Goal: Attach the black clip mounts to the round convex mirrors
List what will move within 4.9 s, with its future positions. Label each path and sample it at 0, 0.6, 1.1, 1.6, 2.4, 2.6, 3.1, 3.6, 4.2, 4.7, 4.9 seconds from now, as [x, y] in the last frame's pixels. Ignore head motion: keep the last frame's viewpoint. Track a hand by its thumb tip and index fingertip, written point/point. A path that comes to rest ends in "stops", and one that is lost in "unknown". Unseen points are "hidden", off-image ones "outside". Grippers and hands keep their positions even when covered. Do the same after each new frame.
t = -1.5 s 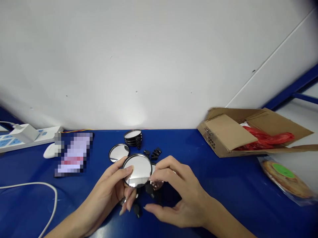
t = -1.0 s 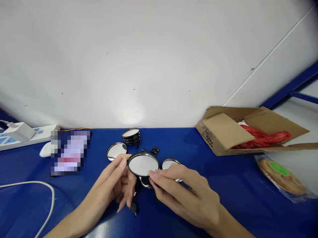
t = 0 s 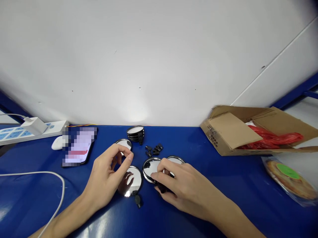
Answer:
round convex mirror with black rim: [124, 145] [122, 148] [123, 148] [123, 151] [134, 159] [130, 152] [127, 153] [132, 163] [134, 165] stops
black clip mount: hidden hidden hidden hidden hidden hidden [169, 146] [156, 162] [156, 166] stops
left hand: [131, 154]/[130, 157] [131, 153]/[123, 140] [128, 153]/[123, 141] [131, 154]/[123, 140] [138, 167]/[138, 143] [139, 164]/[131, 137] [139, 157]/[130, 151] [141, 163]/[138, 160] [145, 165]/[141, 162] [144, 164]/[138, 163] [144, 164]/[137, 166]
right hand: [161, 182]/[156, 181] [158, 197]/[153, 184] [180, 145]/[172, 143] [169, 149]/[160, 147] [169, 149]/[162, 145] [172, 148]/[164, 144] [169, 149]/[163, 144] [157, 167]/[153, 158] [155, 170]/[150, 162] stops

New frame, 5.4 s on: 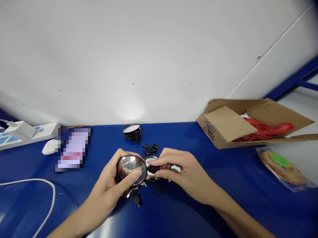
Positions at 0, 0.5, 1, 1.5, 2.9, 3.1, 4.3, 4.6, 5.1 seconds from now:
round convex mirror with black rim: [132, 170] [132, 171] [133, 171] [135, 167] [126, 178] [125, 179] [128, 175] stops
black clip mount: [154, 169] [153, 170] [154, 167] [155, 171] [132, 197] [131, 198] [135, 198] [135, 197] [133, 201]
left hand: [142, 168]/[140, 162] [142, 166]/[138, 166] [144, 165]/[138, 172] [137, 158]/[136, 160] [132, 159]/[136, 167] [135, 161]/[135, 171] [131, 168]/[134, 171] [131, 167]/[134, 169] [131, 168]/[134, 166]
right hand: [152, 174]/[148, 167] [150, 176]/[145, 166] [154, 168]/[149, 166] [152, 172]/[150, 167] [132, 210]/[130, 203] [134, 204]/[129, 205] [132, 201]/[134, 208] [135, 202]/[132, 206] [137, 202]/[134, 198]

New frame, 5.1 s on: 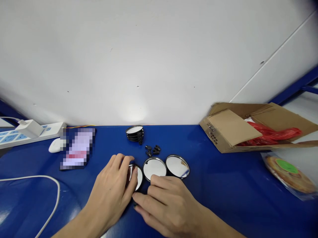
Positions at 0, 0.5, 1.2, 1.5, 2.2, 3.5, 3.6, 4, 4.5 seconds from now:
round convex mirror with black rim: [134, 130] [134, 130] [134, 130] [136, 129] [134, 126] [139, 159] [138, 157] [132, 149] [129, 151]
black clip mount: hidden hidden hidden hidden hidden [174, 142] [174, 142] [179, 139] [166, 150]
left hand: [134, 169]/[137, 167] [134, 160]/[134, 144] [133, 153]/[138, 136] [134, 152]/[138, 135] [132, 148]/[138, 131] [135, 158]/[122, 152] [134, 155]/[124, 138] [131, 149]/[137, 150] [134, 154]/[133, 146]
right hand: [139, 202]/[136, 198] [146, 189]/[140, 186] [146, 183]/[140, 182] [158, 162]/[151, 154] [160, 155]/[159, 140] [175, 143]/[172, 141] [176, 144]/[172, 141] [176, 140]/[176, 140] [166, 152]/[162, 149]

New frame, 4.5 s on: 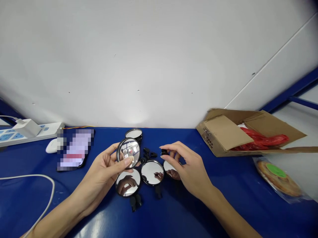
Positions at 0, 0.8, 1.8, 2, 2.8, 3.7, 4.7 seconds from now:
round convex mirror with black rim: [129, 153] [133, 166] [133, 175] [135, 176] [134, 177] [136, 177] [138, 156]
black clip mount: [164, 152] [156, 165] [157, 172] [158, 173] [156, 173] [160, 175] [156, 169]
left hand: [134, 155]/[132, 147] [142, 171]/[141, 165] [140, 179]/[144, 177] [141, 179]/[146, 177] [141, 180]/[144, 182] [144, 177]/[142, 171] [138, 162]/[138, 149]
right hand: [164, 154]/[160, 151] [153, 168]/[154, 166] [152, 176]/[157, 173] [153, 177]/[156, 174] [150, 177]/[153, 173] [152, 180]/[150, 171] [159, 173]/[156, 167]

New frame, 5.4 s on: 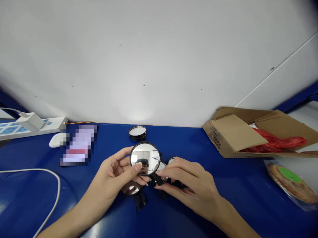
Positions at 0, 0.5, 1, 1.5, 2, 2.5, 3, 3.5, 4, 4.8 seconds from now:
round convex mirror with black rim: [145, 159] [145, 159] [147, 152] [147, 160] [150, 167] [180, 150] [181, 163] [181, 166] stops
black clip mount: [158, 179] [157, 178] [160, 170] [162, 172] [162, 178] [192, 160] [189, 177] [188, 180] [189, 183] [187, 187]
left hand: [146, 161]/[146, 151] [148, 162]/[144, 166] [143, 157]/[143, 154] [148, 167]/[147, 159] [149, 169]/[148, 166] [142, 159]/[140, 147] [142, 160]/[139, 149] [141, 158]/[138, 146] [136, 155]/[136, 145] [137, 154]/[141, 136]
right hand: [159, 181]/[159, 176] [161, 178]/[159, 176] [161, 175]/[160, 167] [161, 176]/[159, 169] [162, 178]/[160, 174] [187, 160]/[186, 157] [191, 178]/[192, 179] [187, 186]/[193, 182] [182, 189]/[189, 182] [168, 171]/[158, 153]

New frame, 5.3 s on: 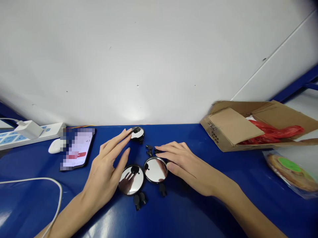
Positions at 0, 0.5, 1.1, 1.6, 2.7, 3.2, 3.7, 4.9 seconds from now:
round convex mirror with black rim: [137, 133] [131, 152] [128, 160] [125, 159] [124, 152] [130, 157] [136, 167] [138, 176]
black clip mount: [158, 151] [165, 147] [170, 150] [167, 152] [167, 154] [165, 157] [162, 169] [162, 177]
left hand: [129, 151]/[136, 135] [126, 154]/[132, 138] [126, 149]/[126, 140] [124, 151]/[124, 139] [109, 135]/[135, 136] [137, 157]/[135, 142] [148, 168]/[142, 164] [146, 176]/[142, 178]
right hand: [164, 165]/[154, 160] [171, 150]/[164, 155] [170, 154]/[172, 158] [169, 157]/[171, 161] [169, 156]/[170, 162] [167, 160]/[168, 161] [159, 173]/[157, 167] [161, 182]/[170, 175]

